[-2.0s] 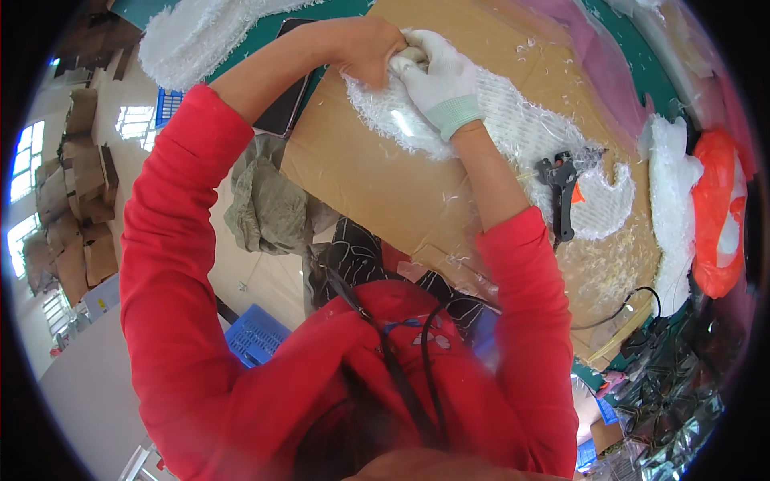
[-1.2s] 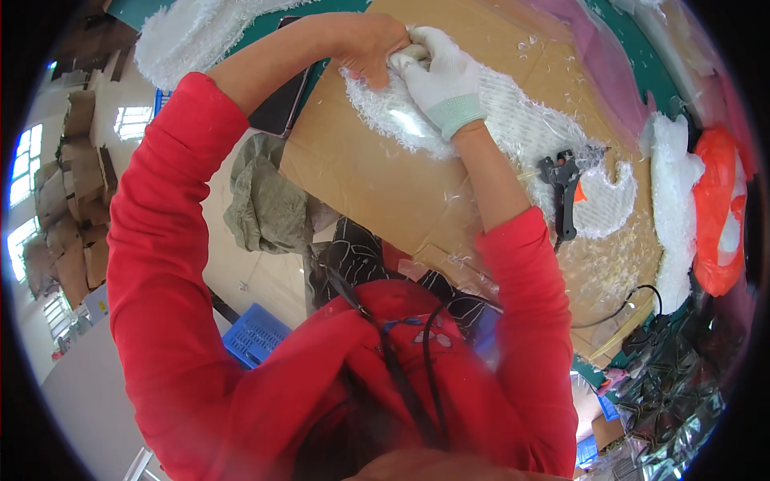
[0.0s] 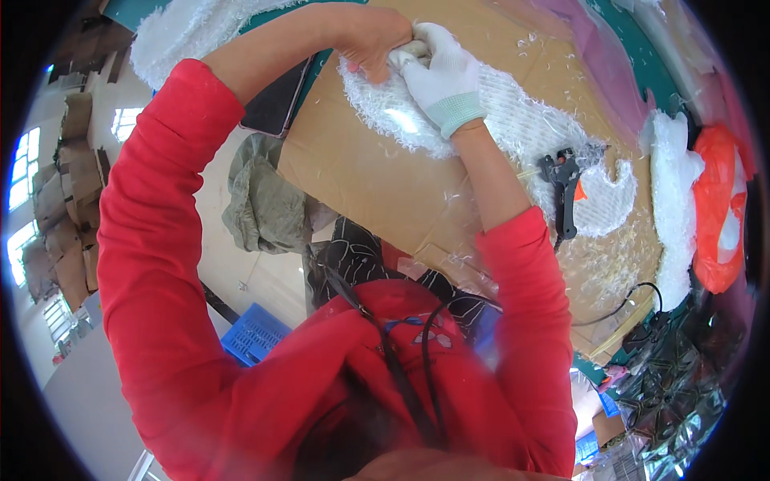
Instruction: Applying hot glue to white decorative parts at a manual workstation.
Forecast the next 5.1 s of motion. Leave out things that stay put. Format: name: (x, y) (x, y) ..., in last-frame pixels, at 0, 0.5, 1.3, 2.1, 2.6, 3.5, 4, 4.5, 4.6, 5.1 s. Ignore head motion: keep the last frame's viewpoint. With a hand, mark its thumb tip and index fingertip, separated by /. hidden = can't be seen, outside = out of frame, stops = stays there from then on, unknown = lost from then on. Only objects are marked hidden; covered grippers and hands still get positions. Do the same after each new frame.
left hand: (375, 77)/(386, 60) (371, 77)/(389, 56) (377, 82)/(388, 61) (371, 68)/(388, 55) (376, 75)/(388, 60) (376, 72)/(392, 54) (365, 72)/(372, 47) (382, 76)/(373, 53) (383, 73)/(373, 55) (368, 66)/(366, 60)

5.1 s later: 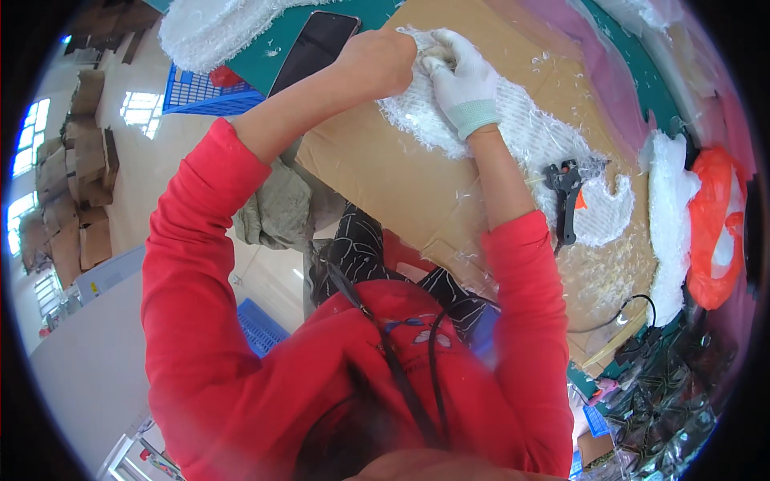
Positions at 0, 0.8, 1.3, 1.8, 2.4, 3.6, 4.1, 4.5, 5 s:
left hand: (394, 68)/(392, 64) (402, 72)/(391, 67) (398, 70)/(389, 73) (385, 68)/(382, 72) (325, 194)/(326, 185) (406, 70)/(403, 66) stops

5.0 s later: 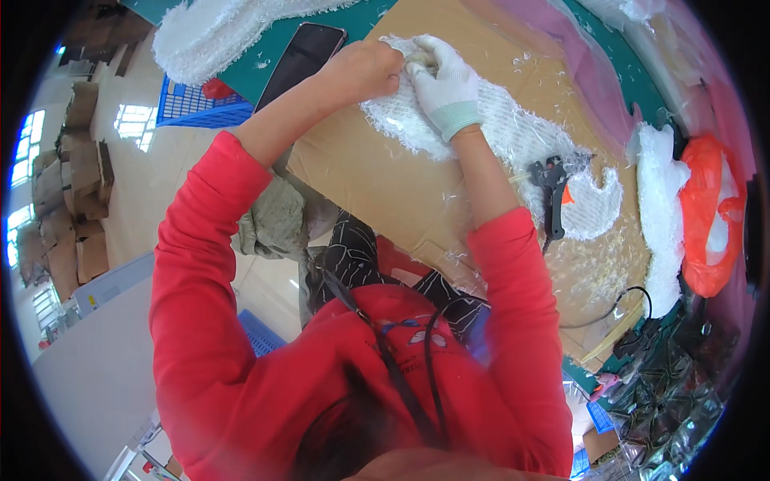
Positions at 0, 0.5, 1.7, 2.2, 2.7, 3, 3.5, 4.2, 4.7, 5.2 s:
left hand: (390, 76)/(385, 70) (359, 52)/(354, 50) (391, 127)/(405, 112) (399, 125)/(411, 109) (396, 125)/(413, 111) (390, 125)/(410, 116) (392, 133)/(406, 127) (381, 57)/(379, 30) (385, 57)/(383, 26) (386, 57)/(389, 28)
right hand: (414, 64)/(420, 41) (414, 65)/(422, 43) (444, 45)/(442, 34) outside (426, 97)/(416, 76) (429, 106)/(417, 80) (412, 123)/(396, 94) (409, 148)/(394, 126) (404, 147)/(392, 133) (402, 146)/(391, 134)

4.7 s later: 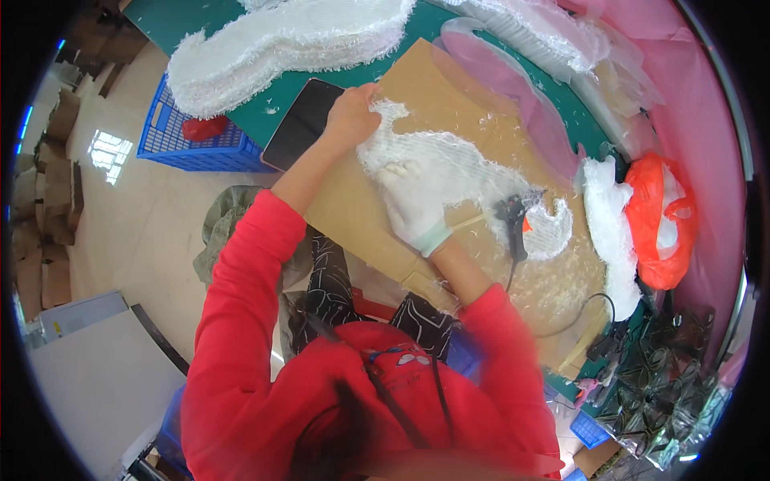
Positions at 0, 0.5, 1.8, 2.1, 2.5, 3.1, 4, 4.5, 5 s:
white fringed mustache-shaped piece: (467, 173) (468, 174) (484, 181) (493, 183) (485, 183) (470, 175) (455, 188) stops
left hand: (376, 117)/(375, 88) (376, 117)/(378, 90) (382, 124)/(388, 92) (389, 128)/(397, 92) (385, 123)/(391, 89) (381, 123)/(384, 93) stops
right hand: (393, 193)/(384, 181) (391, 192)/(382, 183) (417, 158)/(435, 122) (412, 144)/(436, 98) (408, 140)/(429, 98) (396, 142)/(422, 104) (403, 108)/(408, 72) (409, 133)/(410, 102) (398, 125)/(396, 114)

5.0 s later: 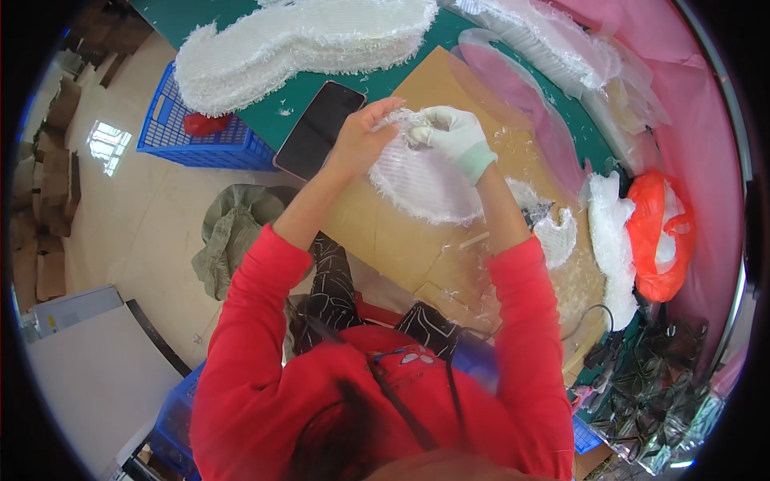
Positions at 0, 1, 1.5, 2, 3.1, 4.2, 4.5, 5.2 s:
left hand: (395, 129)/(399, 104) (407, 137)/(403, 104) (405, 133)/(405, 104) (405, 136)/(410, 109) (400, 135)/(395, 129) (401, 137)/(395, 102) (403, 131)/(400, 104) (391, 117)/(401, 115)
right hand: (415, 135)/(413, 123) (435, 105)/(424, 114) (418, 137)/(418, 120) (412, 124)/(411, 124) (422, 92)/(417, 115) (434, 126)/(431, 111) (425, 127)/(424, 112) (417, 129)/(429, 110)

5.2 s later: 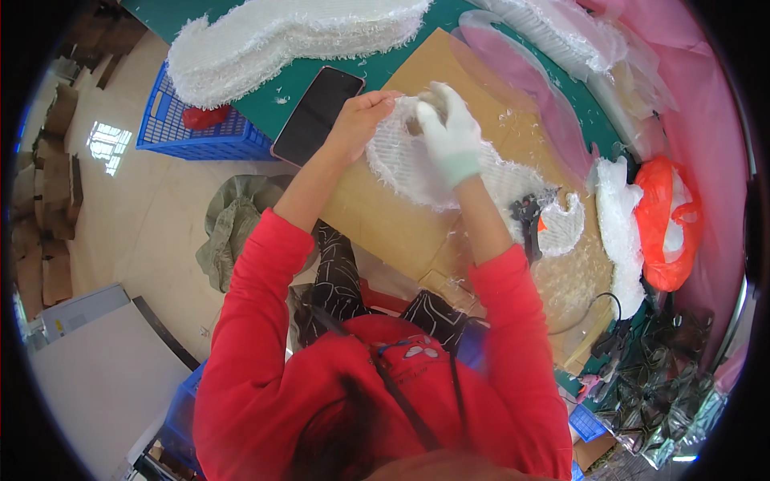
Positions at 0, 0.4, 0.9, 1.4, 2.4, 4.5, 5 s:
black hot glue gun with orange trigger: (528, 215) (528, 215) (531, 213) (581, 231) (441, 156) (444, 161) (500, 184)
right hand: (420, 112)/(432, 93) (459, 167)/(473, 141) (527, 223)/(552, 210) (580, 236)/(573, 217) (429, 171)/(435, 159) (425, 175)/(433, 163) (479, 188)/(501, 167)

